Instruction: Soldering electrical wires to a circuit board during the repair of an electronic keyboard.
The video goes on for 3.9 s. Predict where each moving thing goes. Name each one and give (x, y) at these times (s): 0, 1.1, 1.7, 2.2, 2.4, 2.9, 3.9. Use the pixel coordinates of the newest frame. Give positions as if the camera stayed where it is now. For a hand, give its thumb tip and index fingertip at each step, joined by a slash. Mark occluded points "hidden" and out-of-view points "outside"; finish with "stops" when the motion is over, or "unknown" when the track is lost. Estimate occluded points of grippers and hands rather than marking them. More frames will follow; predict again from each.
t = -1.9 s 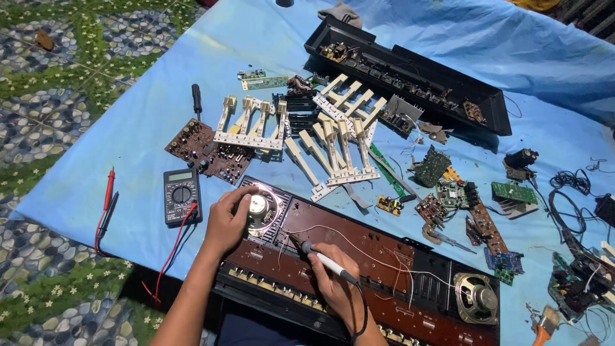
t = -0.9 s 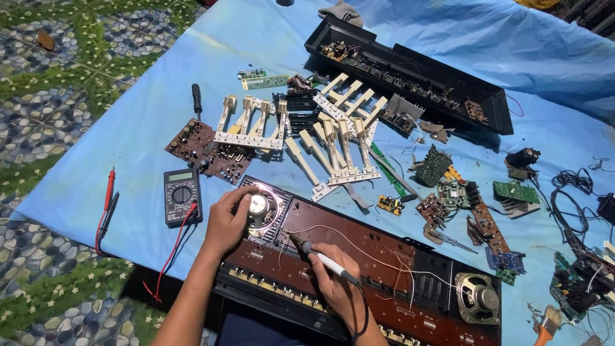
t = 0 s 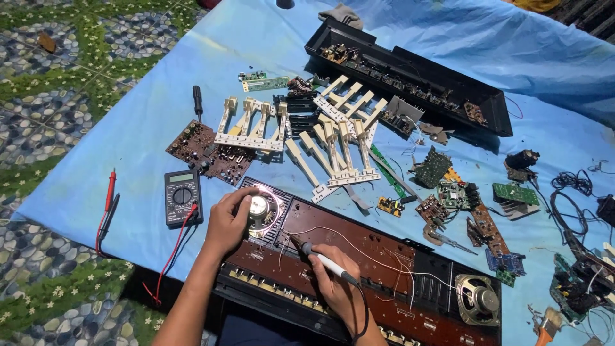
white and gray soldering iron: (325, 259) (340, 264) (336, 302) stops
right hand: (310, 258)/(312, 250) (324, 255)/(323, 250) (318, 298)/(322, 287) (314, 299)/(317, 289) stops

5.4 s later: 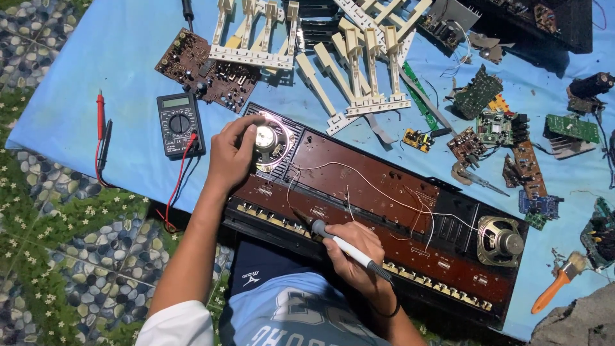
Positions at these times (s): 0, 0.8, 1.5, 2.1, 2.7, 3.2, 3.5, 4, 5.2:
white and gray soldering iron: (343, 245) (401, 230) (400, 226) (396, 222) (394, 221) (394, 221) (392, 222) (386, 220) (385, 208)
right hand: (324, 242)/(325, 231) (384, 220)/(389, 211) (385, 215)/(390, 207) (382, 212)/(388, 204) (377, 208)/(387, 206) (380, 209)/(384, 207) (377, 208)/(379, 203) (371, 209)/(373, 203) (369, 202)/(375, 192)

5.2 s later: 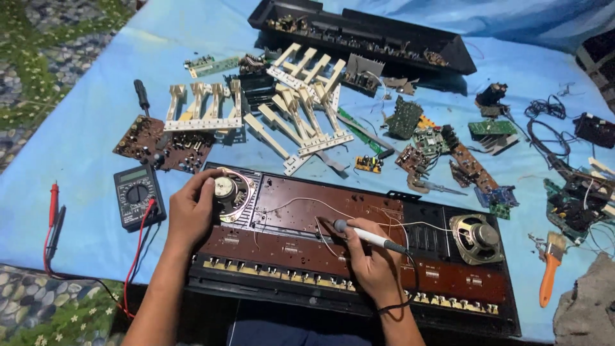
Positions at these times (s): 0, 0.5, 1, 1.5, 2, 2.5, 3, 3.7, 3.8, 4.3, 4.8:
white and gray soldering iron: (363, 235) (363, 231) (359, 230) (360, 231) (358, 231) (364, 232) (413, 272) (416, 292) (411, 290) (407, 287) (402, 282)
left hand: (210, 185)/(220, 174) (213, 183)/(224, 173) (209, 180)/(220, 170) (210, 179)/(220, 170) (210, 180)/(221, 170) (209, 179)/(219, 168) (213, 177)/(221, 166) (218, 172)/(228, 163) (217, 171)/(228, 163) stops
right hand: (346, 233)/(348, 221) (346, 231)/(347, 219) (343, 229)/(344, 218) (343, 230)/(345, 218) (343, 230)/(345, 218) (347, 231)/(349, 218) (394, 267)/(400, 255) (397, 283)/(401, 272) (393, 282)/(397, 272) (388, 278)/(393, 268) (384, 273)/(390, 263)

